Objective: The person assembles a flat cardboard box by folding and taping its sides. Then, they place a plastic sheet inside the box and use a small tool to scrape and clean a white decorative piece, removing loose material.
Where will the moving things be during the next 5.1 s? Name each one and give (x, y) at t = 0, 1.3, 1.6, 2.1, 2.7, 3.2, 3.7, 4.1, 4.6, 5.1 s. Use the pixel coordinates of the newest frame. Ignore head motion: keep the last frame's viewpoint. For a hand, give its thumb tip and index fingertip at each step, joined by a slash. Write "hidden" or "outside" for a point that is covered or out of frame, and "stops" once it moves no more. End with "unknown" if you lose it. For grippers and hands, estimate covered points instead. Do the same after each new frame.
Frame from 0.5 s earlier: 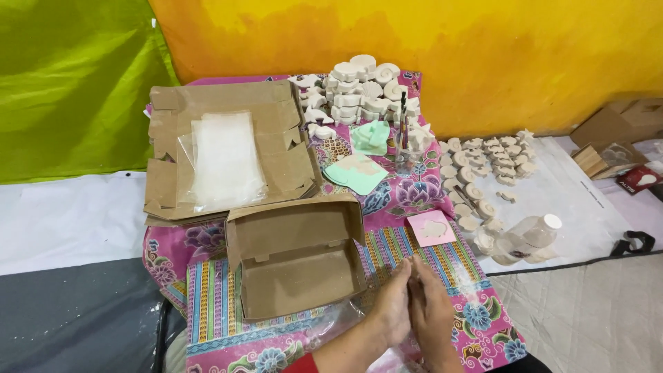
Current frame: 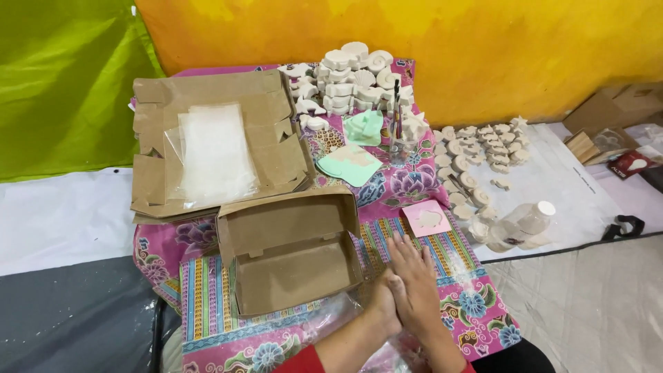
white spiral shell-shaped piece: hidden hidden (394, 266) (401, 284) (399, 283) (408, 275) (420, 265) (391, 272) (413, 298) (408, 291)
left hand: (394, 254)/(415, 261) (390, 253)/(407, 258) (381, 240)/(397, 249) (402, 259)/(406, 269) (393, 251)/(408, 266) (393, 253)/(405, 258) (422, 280)/(410, 244) (394, 262)/(400, 253) (406, 271)/(426, 284) (407, 268)/(420, 284)
right hand: (397, 271)/(391, 242) (383, 292)/(383, 255) (415, 303)/(416, 282) (403, 287)/(405, 282) (408, 272)/(399, 270) (414, 276)/(417, 255) (427, 266)/(425, 262) (427, 269)/(419, 261) (438, 236)/(424, 226) (437, 249)/(416, 239)

